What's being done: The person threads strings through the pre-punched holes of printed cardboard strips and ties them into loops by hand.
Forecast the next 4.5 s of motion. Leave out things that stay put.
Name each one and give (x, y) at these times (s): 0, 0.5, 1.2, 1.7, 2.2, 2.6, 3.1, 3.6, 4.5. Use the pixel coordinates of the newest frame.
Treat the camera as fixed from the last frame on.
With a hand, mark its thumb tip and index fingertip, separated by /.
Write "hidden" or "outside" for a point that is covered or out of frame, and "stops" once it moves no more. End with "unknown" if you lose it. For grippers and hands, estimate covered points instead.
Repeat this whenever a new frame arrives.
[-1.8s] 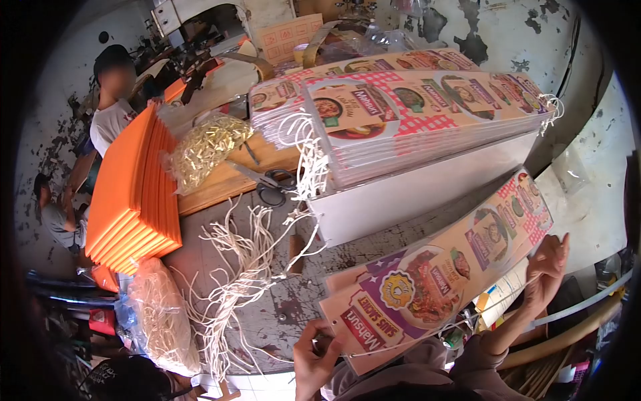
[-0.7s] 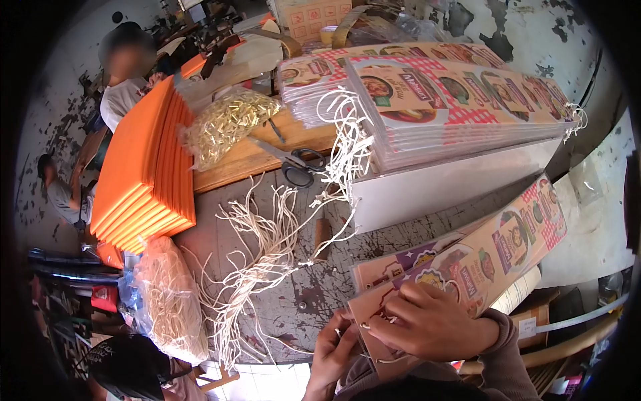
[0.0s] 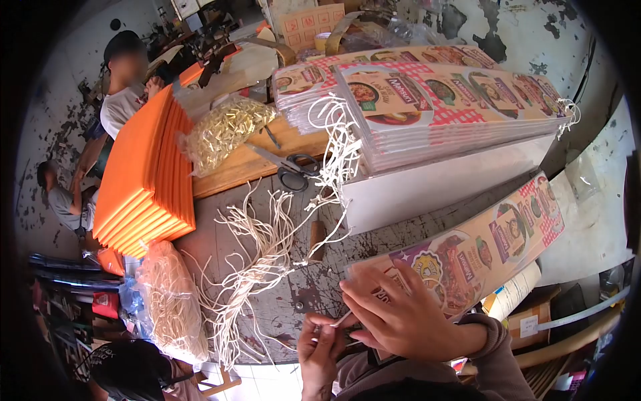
white string: (343, 320) (355, 315) (368, 332) (359, 329) (348, 315) (342, 337) (358, 339) (332, 324) (341, 333)
left hand: (325, 322)/(328, 322) (333, 354)/(330, 347) outside/(353, 386) (329, 351)/(347, 331) (303, 352)/(337, 342) (343, 347)/(342, 343) (359, 334)/(359, 330) (336, 326)/(319, 308) (333, 338)/(326, 335)
right hand: (360, 338)/(353, 300) (364, 364)/(343, 348) (354, 385)/(350, 381) (345, 378)/(348, 369) (347, 379)/(344, 386) (345, 340)/(349, 334) (360, 337)/(356, 320) (349, 333)/(340, 316) (362, 339)/(352, 327)

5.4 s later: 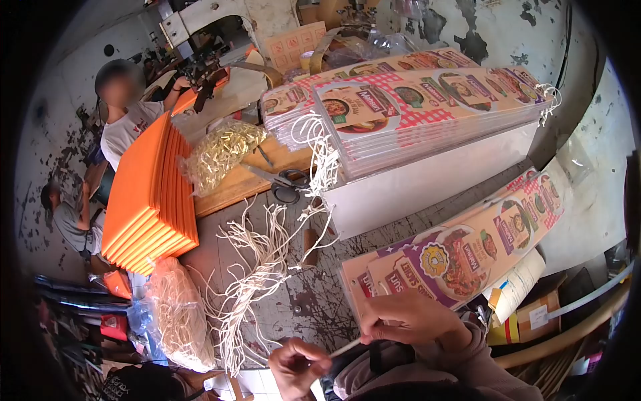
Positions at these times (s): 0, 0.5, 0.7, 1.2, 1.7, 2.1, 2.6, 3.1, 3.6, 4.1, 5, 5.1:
printed cardboard strip: (474, 256) (470, 272) (469, 255) (440, 180) (433, 184) stops
white string: (346, 349) (315, 341) (313, 333) (321, 262) stops
white string: hidden hidden hidden hidden hidden hidden hidden (282, 336) (387, 302) (497, 328) (440, 290) (444, 288)
left hand: (321, 360)/(308, 356) (252, 350)/(252, 347) (239, 352)/(242, 350) (240, 329)/(231, 311) (266, 325)/(259, 306) (291, 348)/(291, 331) (283, 359)/(287, 347) (308, 354)/(306, 347) (260, 334)/(265, 304) (282, 347)/(262, 311) (361, 325)/(354, 325) (360, 324)/(356, 318)
right hand: (368, 338)/(369, 331) (447, 327)/(442, 296) (476, 299)/(465, 278) (453, 189)/(445, 172) (422, 265)/(429, 245) (408, 357)/(398, 335) (349, 389)/(330, 368) (325, 367)/(316, 349) (496, 278)/(487, 275) (588, 272)/(581, 273) (403, 296)/(400, 288) (403, 297)/(400, 287)

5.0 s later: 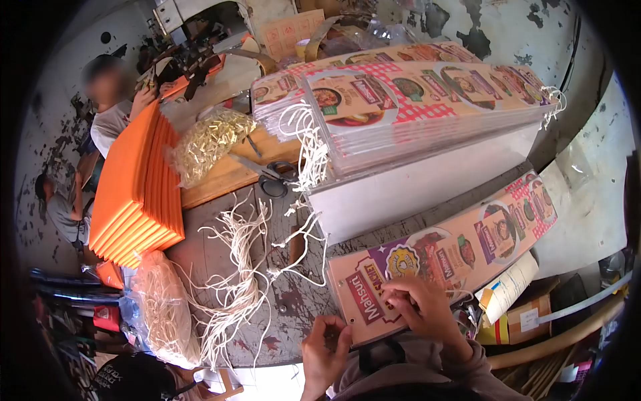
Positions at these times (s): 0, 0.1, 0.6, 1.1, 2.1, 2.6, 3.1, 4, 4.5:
white string: (431, 298) (436, 296) (365, 324) (359, 328) (334, 338) (293, 344) (321, 313) (301, 332) (329, 322)
left hand: (347, 328)/(340, 328) (346, 329)/(342, 321) (344, 332)/(350, 320) (348, 331)/(351, 319) (302, 340)/(306, 337) (201, 344)/(198, 335) (294, 316)/(320, 299) (255, 330)/(261, 334) (343, 311)/(337, 309)
right hand: (392, 301)/(389, 293) (391, 303)/(389, 293) (371, 332)/(365, 319) (369, 337)/(357, 320) (370, 360)/(365, 333) (376, 358)/(375, 331) (376, 354)/(374, 337) (372, 352)/(366, 341) (375, 360)/(367, 346)

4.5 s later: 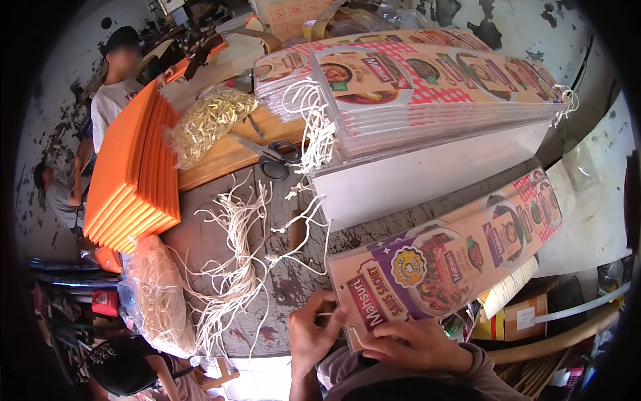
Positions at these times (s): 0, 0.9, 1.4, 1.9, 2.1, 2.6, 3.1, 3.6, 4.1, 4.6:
white string: (329, 315) (437, 320) (368, 313) (366, 314) (365, 316) (362, 319) (313, 305) (318, 312) (323, 317) (323, 317)
left hand: (344, 303)/(338, 301) (351, 335)/(336, 301) (329, 299)/(338, 288) (331, 297)/(342, 289) (331, 297)/(340, 288) (331, 296)/(339, 283) (280, 306)/(291, 309) (321, 349)/(308, 342) (289, 329)/(288, 320) (244, 341)/(251, 339)
right hand: (375, 356)/(368, 342) (563, 249)/(552, 271) (376, 295)/(372, 282) (371, 307)/(361, 284) (364, 306)/(357, 286) (358, 307)/(356, 290) (339, 321)/(341, 284) (345, 358)/(313, 346) (373, 313)/(358, 294) (333, 362)/(326, 355)

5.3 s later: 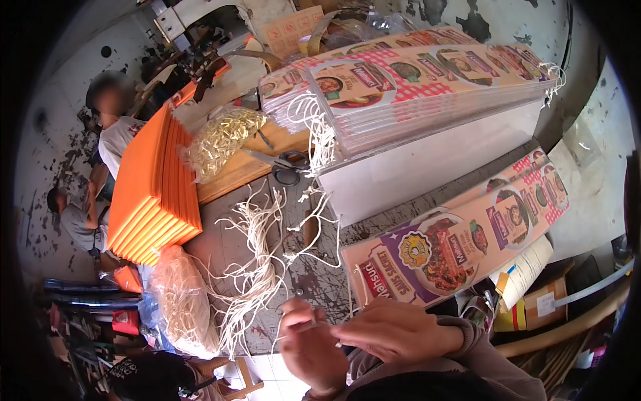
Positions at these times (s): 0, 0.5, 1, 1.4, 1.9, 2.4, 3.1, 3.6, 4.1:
white string: (351, 309) (338, 330) (343, 319) (336, 310) (336, 302) (345, 308) (346, 305) (363, 285) (361, 297)
left hand: (282, 340)/(306, 314) (324, 340)/(364, 289) (302, 363)/(339, 322) (318, 322)/(332, 313) (335, 317)/(342, 308) (339, 312)/(337, 307) (348, 315)/(350, 308) (357, 308)/(363, 296) (348, 298)/(348, 288)
right hand: (351, 345)/(337, 325) (339, 336)/(345, 326) (349, 330)/(351, 321) (337, 331)/(338, 324) (343, 299)/(340, 294) (350, 306)/(341, 297) (355, 305)/(351, 295) (369, 291)/(371, 277) (372, 297)/(372, 285)

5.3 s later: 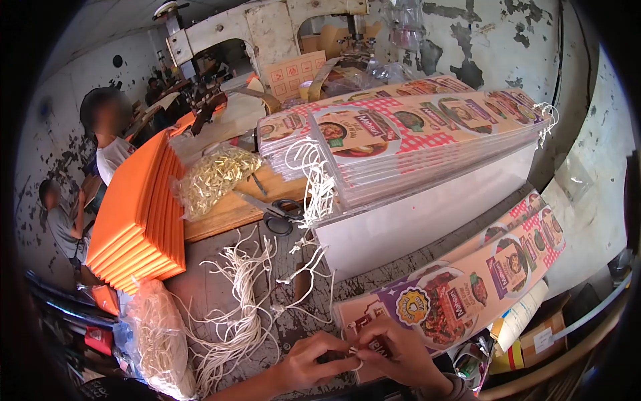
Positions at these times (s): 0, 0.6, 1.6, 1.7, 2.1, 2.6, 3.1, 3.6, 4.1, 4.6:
white string: (357, 359) (351, 353) (357, 343) (354, 342) (351, 348) (339, 346) (338, 350) (344, 352) (340, 352) (345, 361)
left hand: (340, 365)/(358, 360) (345, 353)/(349, 346) (351, 356)/(353, 346) (349, 353)/(350, 346) (348, 351)/(345, 345) (325, 343)/(322, 339) (343, 357)/(338, 336) (338, 357)/(330, 357) (321, 366)/(310, 365) (351, 372)/(348, 365)
right hand: (358, 356)/(362, 342) (356, 360)/(352, 342) (357, 359)/(362, 345) (356, 358)/(361, 344) (351, 365)/(354, 340) (354, 356)/(355, 342) (358, 351)/(357, 344) (364, 350)/(362, 345) (365, 345)/(361, 340) (353, 364)/(353, 354)

